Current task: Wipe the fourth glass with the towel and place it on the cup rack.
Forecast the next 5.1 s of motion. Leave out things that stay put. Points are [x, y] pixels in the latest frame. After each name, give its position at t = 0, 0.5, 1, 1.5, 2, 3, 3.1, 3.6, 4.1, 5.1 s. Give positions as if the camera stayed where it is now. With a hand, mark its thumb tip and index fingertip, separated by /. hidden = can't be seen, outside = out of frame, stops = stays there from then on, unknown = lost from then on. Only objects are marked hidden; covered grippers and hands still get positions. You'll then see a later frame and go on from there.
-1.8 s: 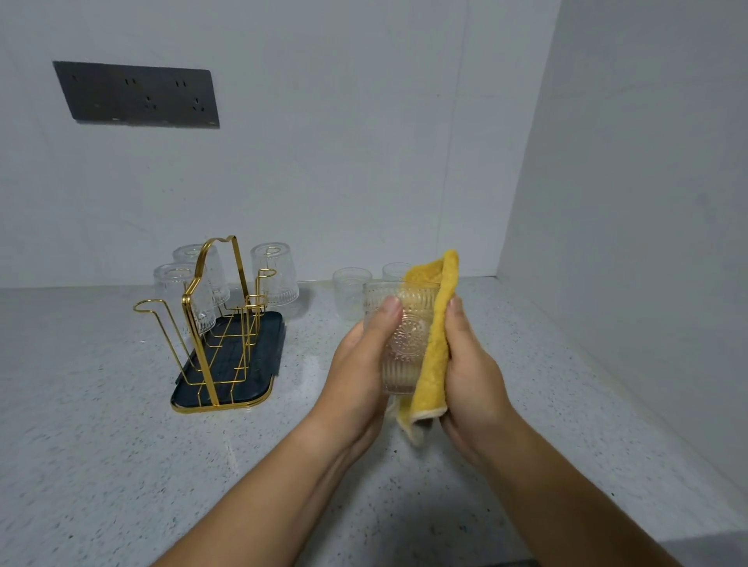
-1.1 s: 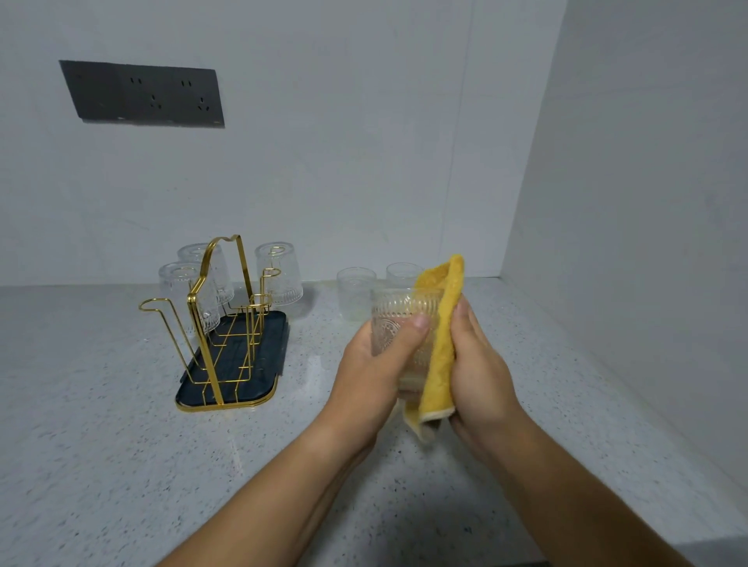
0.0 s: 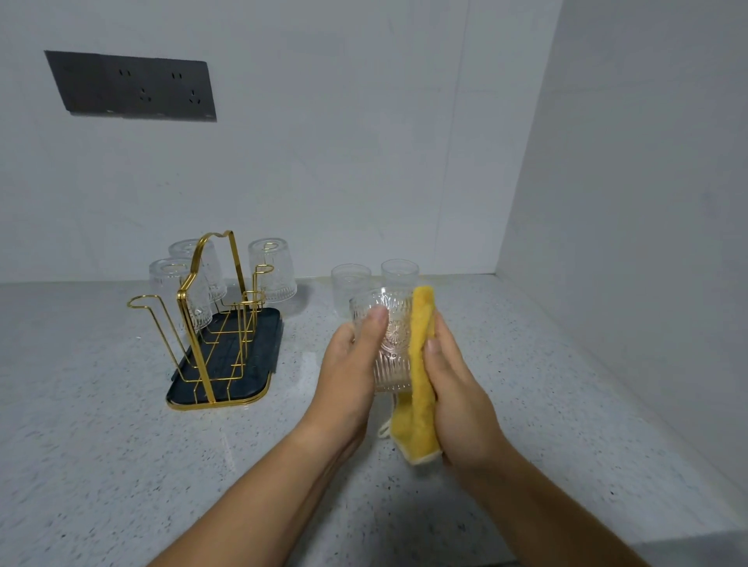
clear embossed drinking glass: [387, 340] [394, 346] [386, 351] [364, 359] [361, 353] [373, 355] [375, 363] [369, 354] [371, 361] [363, 359]
yellow towel: [418, 376] [434, 365] [431, 313] [410, 362] [391, 359] [384, 381] [386, 383] [388, 378] [376, 370] [369, 382]
left hand: [392, 299]/[401, 319] [409, 344]/[411, 319] [391, 341]/[392, 324] [365, 326]/[390, 332] [360, 316]/[379, 331] [356, 304]/[352, 340] [356, 310]/[365, 337] [347, 308]/[352, 343] [355, 313]/[380, 341] [335, 308]/[337, 341]
right hand: [427, 334]/[422, 299] [429, 320]/[411, 315] [430, 295]/[435, 282] [398, 450]/[359, 344] [390, 359]/[353, 364] [373, 373]/[359, 404] [362, 413]/[368, 424] [386, 338]/[336, 361] [361, 378]/[370, 419] [360, 376]/[334, 403]

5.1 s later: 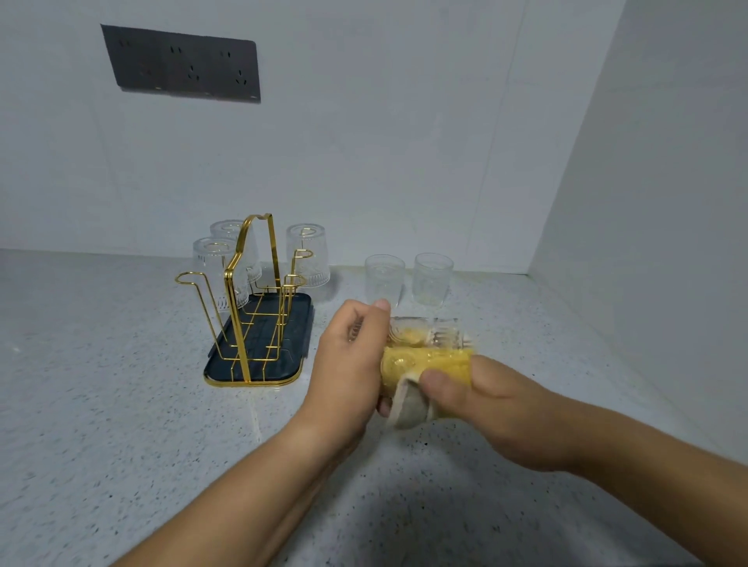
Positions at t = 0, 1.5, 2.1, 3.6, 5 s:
clear embossed drinking glass: [414, 352] [406, 364] [397, 352] [407, 349] [404, 370]
yellow towel: [423, 375] [424, 378] [451, 362] [431, 390] [451, 402]
left hand: [384, 298]/[384, 331] [384, 326]/[401, 349] [354, 313]/[374, 322] [400, 297]/[414, 327] [395, 333]/[414, 401]
right hand: [415, 369]/[384, 393] [413, 392]/[411, 412] [491, 340]/[432, 327] [426, 353]/[425, 368] [441, 389]/[438, 393]

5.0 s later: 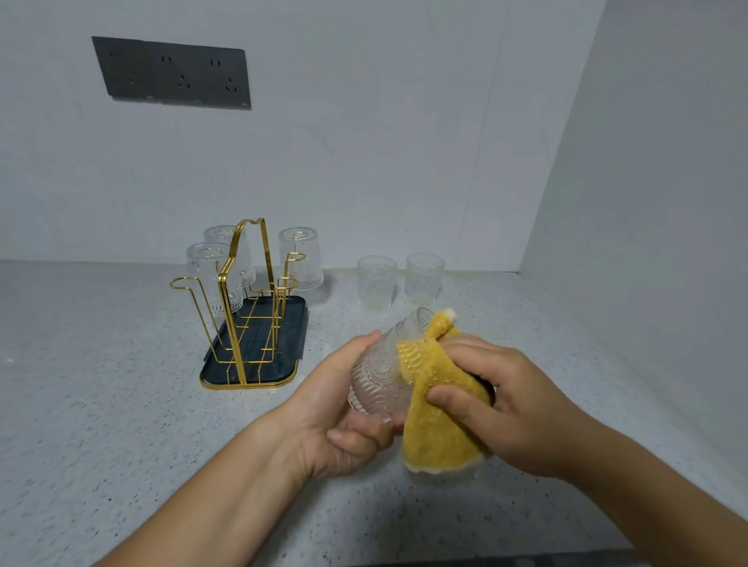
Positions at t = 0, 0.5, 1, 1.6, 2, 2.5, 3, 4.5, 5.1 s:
clear embossed drinking glass: [395, 366] [411, 379] [393, 309] [401, 318] [393, 293] [401, 312] [413, 318] [376, 334] [361, 349]
yellow towel: [439, 395] [453, 394] [442, 354] [444, 354] [434, 381] [442, 357] [443, 364] [443, 395] [434, 394]
left hand: [386, 331]/[405, 395] [433, 364]/[443, 365] [421, 303]/[413, 279] [453, 324]/[406, 291] [418, 282]/[398, 262] [447, 316]/[391, 281] [452, 327]/[397, 287] [413, 323]/[370, 306] [397, 342]/[357, 319]
right hand: [430, 382]/[428, 387] [438, 336]/[434, 360] [480, 309]/[422, 306] [465, 299]/[431, 298] [445, 333]/[432, 319] [497, 302]/[430, 293] [477, 316]/[417, 309] [478, 354]/[453, 351] [434, 375]/[427, 391]

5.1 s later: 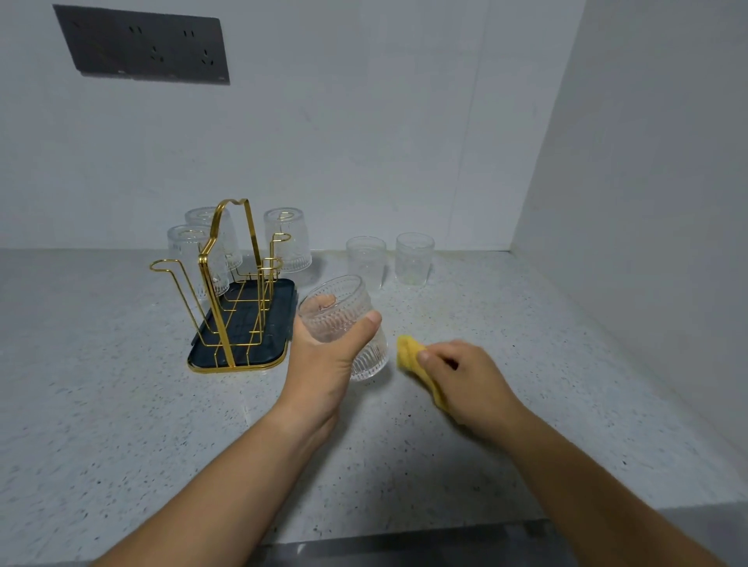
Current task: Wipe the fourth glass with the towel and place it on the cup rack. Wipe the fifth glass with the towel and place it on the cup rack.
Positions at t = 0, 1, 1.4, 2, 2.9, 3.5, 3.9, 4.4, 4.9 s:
clear embossed drinking glass: [346, 327] [341, 266] [348, 212] [299, 224] [286, 262] stops
yellow towel: [423, 372] [424, 389] stops
left hand: [382, 319]/[343, 298] [332, 250]/[290, 220] [275, 111]/[292, 140] [254, 150]/[265, 193] [234, 198]/[277, 230] [249, 173]/[269, 192] [359, 226]/[352, 223] [416, 240]/[404, 254] [410, 237]/[430, 249]
right hand: [421, 352]/[415, 368] [375, 266]/[350, 266] [352, 196]/[368, 192] [286, 220]/[309, 186] [267, 261]/[285, 220] [287, 256]/[303, 219] [414, 261]/[417, 254] [407, 271]/[428, 251] [415, 272]/[423, 248]

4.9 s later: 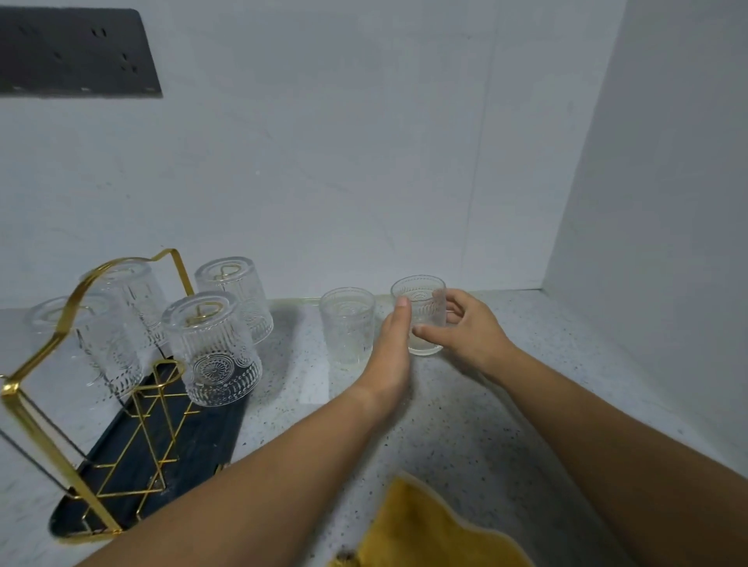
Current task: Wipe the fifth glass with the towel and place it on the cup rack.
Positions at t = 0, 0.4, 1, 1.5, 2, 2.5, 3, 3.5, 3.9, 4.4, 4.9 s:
clear embossed drinking glass: [420, 314] [431, 348] [251, 532] [274, 554] [327, 542] [318, 514] [296, 537] [338, 543] [329, 534] [303, 544] [310, 542]
yellow towel: [432, 533] [432, 533] [407, 536] [407, 477] [427, 446] [421, 468] [407, 488] [435, 469] [422, 502] [413, 500] [404, 540]
left hand: [407, 294]/[438, 305] [415, 339]/[410, 312] [259, 553]/[284, 459] [301, 549]/[312, 468] outside/[347, 467] [304, 490]/[361, 448] [336, 518]/[321, 447] [320, 530]/[375, 469] [324, 528]/[332, 461] [304, 492]/[363, 443] [287, 468]/[372, 445]
right hand: [417, 336]/[428, 301] [428, 357]/[430, 328] outside/[374, 564] [376, 501]/[333, 452] [436, 422]/[372, 405] [424, 485]/[351, 473] [391, 523]/[377, 415] [428, 458]/[371, 420] [431, 527]/[414, 426] [396, 527]/[357, 438] outside/[385, 454]

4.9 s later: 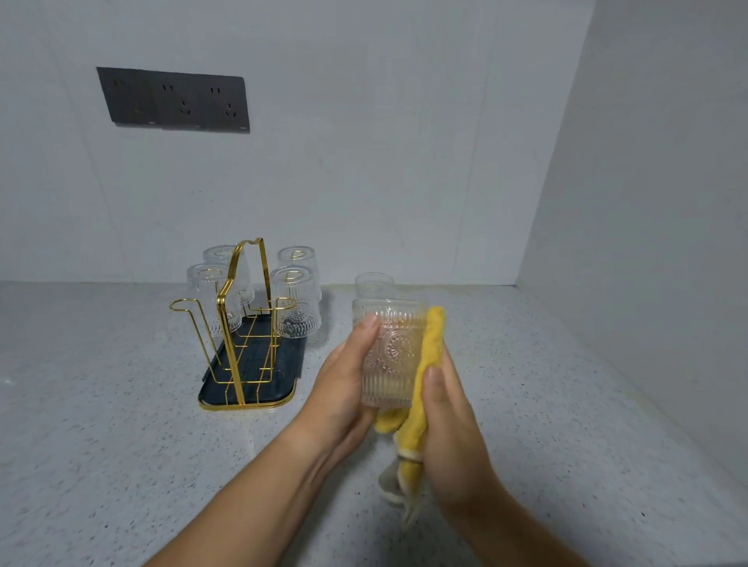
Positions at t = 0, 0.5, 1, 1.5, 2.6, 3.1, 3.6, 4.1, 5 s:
clear embossed drinking glass: [389, 352] [400, 361] [401, 355] [389, 367] [410, 371] [390, 357] [393, 367] [396, 373] [401, 374]
yellow towel: [420, 397] [440, 358] [438, 362] [422, 391] [448, 360] [430, 336] [411, 377] [418, 385] [411, 392]
left hand: [385, 315]/[413, 322] [422, 339]/[413, 328] [393, 323]/[419, 325] [410, 333]/[390, 336] [422, 359]/[405, 346] [387, 337]/[391, 334] [392, 327]/[414, 348] [388, 340]/[390, 356] [385, 330]/[399, 369]
right hand: [428, 362]/[420, 320] [447, 322]/[433, 290] [445, 320]/[422, 304] [425, 360]/[422, 318] [461, 317]/[451, 299] [426, 342]/[405, 312] [405, 453]/[366, 369] [399, 428]/[377, 389] [380, 433]/[373, 409]

